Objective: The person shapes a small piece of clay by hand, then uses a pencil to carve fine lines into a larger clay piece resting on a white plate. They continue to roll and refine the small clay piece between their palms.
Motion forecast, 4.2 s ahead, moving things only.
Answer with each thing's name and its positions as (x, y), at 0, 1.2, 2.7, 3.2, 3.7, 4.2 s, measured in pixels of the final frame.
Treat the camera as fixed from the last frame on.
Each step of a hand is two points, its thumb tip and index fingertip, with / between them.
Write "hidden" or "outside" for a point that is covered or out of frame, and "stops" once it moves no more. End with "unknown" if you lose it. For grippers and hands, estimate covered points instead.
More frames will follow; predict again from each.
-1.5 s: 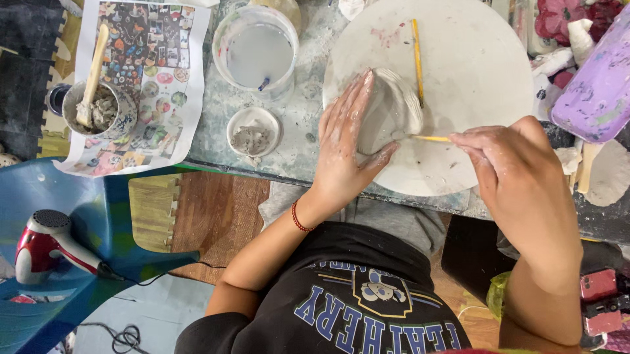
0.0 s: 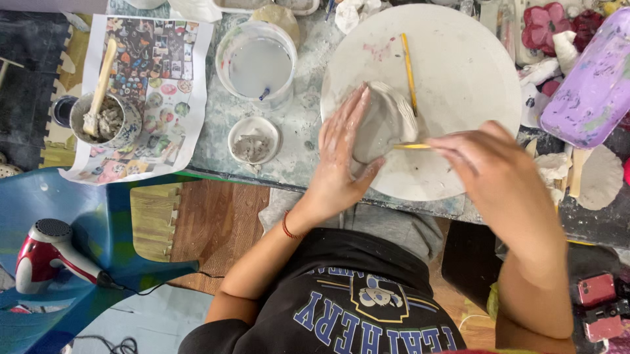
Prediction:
yellow pencil-like sculpting tool: (438, 146) (454, 150) (465, 177) (470, 168) (477, 175) (492, 133)
large gray clay dish: (380, 123) (390, 145) (428, 148) stops
round white plate: (421, 101) (410, 103) (409, 98) stops
yellow paintbrush: (409, 74) (383, 74) (379, 98) stops
left hand: (384, 163)/(365, 93) (400, 84)/(437, 102) (463, 73)/(497, 115) (456, 69)/(488, 82) (457, 66)/(495, 103) (457, 73)/(497, 92)
right hand: (437, 160)/(434, 145) (491, 175)/(457, 145) (461, 187)/(471, 181) (465, 175)/(474, 168) (473, 182)/(483, 178) (492, 143)/(491, 127)

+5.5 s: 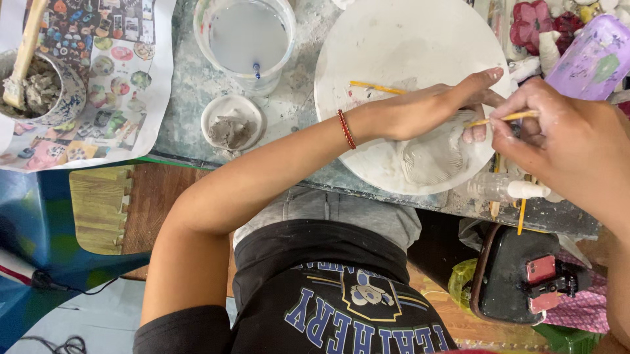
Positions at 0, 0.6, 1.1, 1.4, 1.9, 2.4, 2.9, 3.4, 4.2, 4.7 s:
yellow pencil-like sculpting tool: (507, 118) (502, 121) (497, 125) (496, 130) (509, 123) (545, 154) (500, 131) (498, 137) (490, 137) (510, 162)
left hand: (485, 81)/(500, 83) (475, 87)/(501, 70) (476, 88)/(509, 68) (477, 89)/(504, 76) (481, 84)/(490, 99) (481, 78)/(509, 97) (483, 76)/(510, 105) (485, 80)/(509, 111) stops
right hand: (485, 129)/(497, 111) (478, 135)/(495, 116) (481, 141)/(490, 121) (480, 144)/(490, 123) (486, 138)/(499, 117) (524, 155)/(559, 139) (501, 131)/(522, 138) (502, 136)/(518, 145) (494, 140)/(508, 146) (513, 164)/(525, 173)

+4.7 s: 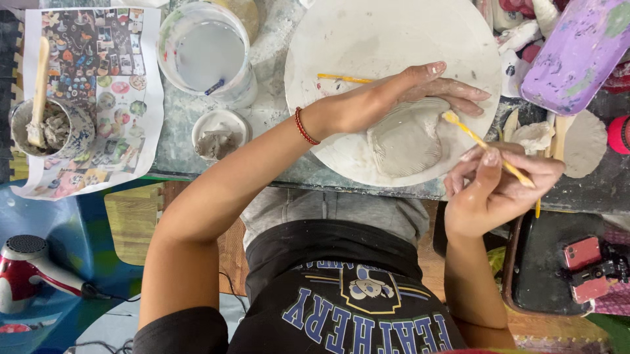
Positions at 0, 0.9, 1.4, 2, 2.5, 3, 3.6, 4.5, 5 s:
yellow pencil-like sculpting tool: (488, 148) (460, 122) (470, 108) (460, 111) (452, 134) (453, 123) (466, 123) (458, 147) (455, 135)
left hand: (435, 69)/(482, 94) (392, 95)/(433, 82) (374, 104)/(410, 75) (344, 111)/(379, 76) (336, 106)/(377, 78) (339, 110)/(381, 80) (345, 117)/(383, 80) (345, 114)/(385, 84) (346, 117)/(386, 87)
right hand: (490, 150)/(507, 159) (461, 125)/(470, 113) (475, 115)/(484, 106) (463, 115)/(473, 105) (451, 134)/(459, 123) (451, 126)/(466, 117) (469, 128)/(482, 128) (438, 145)/(456, 144) (447, 141)/(462, 142)

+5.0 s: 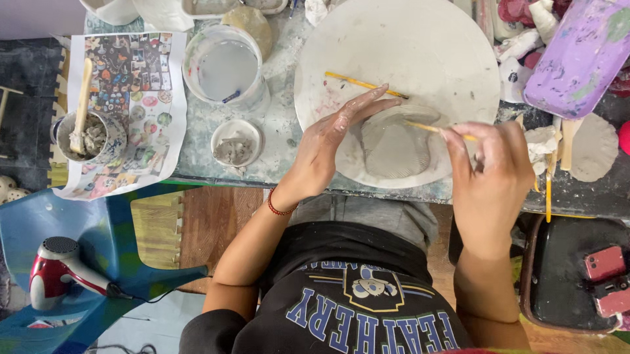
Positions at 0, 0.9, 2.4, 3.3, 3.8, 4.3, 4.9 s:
yellow pencil-like sculpting tool: (451, 133) (462, 141) (433, 139) (429, 117) (451, 120) (464, 109) (446, 116)
left hand: (341, 114)/(380, 88) (343, 117)/(381, 89) (344, 120)/(379, 96) (385, 97)/(422, 81) (384, 94)/(426, 96) stops
right hand: (444, 138)/(458, 139) (460, 142)/(470, 144) (440, 136)/(450, 139) (440, 127)/(448, 108) (468, 137)/(477, 119) (475, 111)/(480, 101) (455, 126)/(459, 104)

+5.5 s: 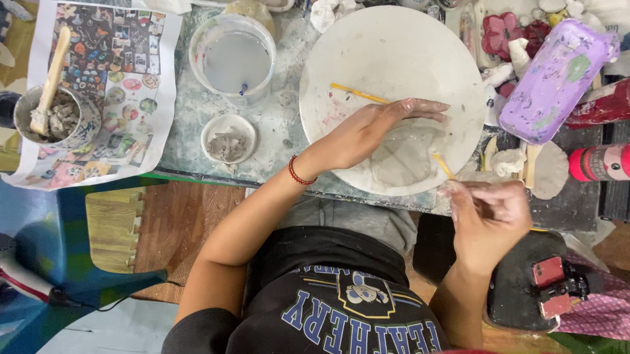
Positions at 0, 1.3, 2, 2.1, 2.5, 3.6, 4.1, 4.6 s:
yellow pencil-like sculpting tool: (455, 181) (461, 146) (431, 109) stops
purple plastic case: (556, 82) (556, 82) (556, 82) (556, 82) (540, 74) (425, 127) (415, 125) (420, 125)
left hand: (407, 101)/(442, 109) (406, 89)/(443, 98) (353, 67)/(370, 46) (356, 80)/(371, 54) (436, 51)/(447, 13) (349, 108)/(371, 85) (335, 100)/(350, 76) (333, 97)/(343, 64)
right hand: (457, 184)/(480, 195) (456, 146)/(472, 139) (468, 108)/(461, 85) (497, 97)/(487, 85) (525, 91)/(607, 66) (435, 169)/(473, 128) (430, 172)/(470, 117) (439, 180)/(475, 120)

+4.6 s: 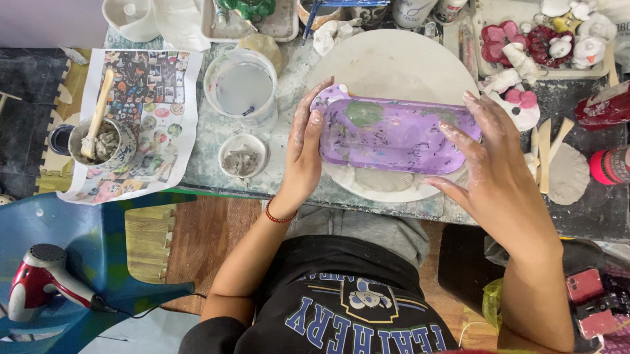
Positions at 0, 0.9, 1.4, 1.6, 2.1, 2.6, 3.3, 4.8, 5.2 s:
purple plastic case: (397, 133) (402, 134) (406, 132) (451, 116) (571, 75) (583, 87) (543, 114) hidden hidden
left hand: (317, 113)/(327, 84) (324, 140)/(309, 98) (327, 144)/(307, 96) (340, 130)/(321, 67) (368, 173)/(352, 85) (368, 174)/(356, 91) (368, 177)/(351, 102) (207, 168)/(225, 160) (212, 152)/(233, 162)
right hand: (427, 185)/(446, 125) (437, 164)/(497, 128) (446, 163)/(502, 130) (533, 137)/(570, 106) outside/(625, 94) outside/(628, 92) (416, 176)/(418, 163) (209, 167)/(228, 164) (223, 153)/(231, 161)

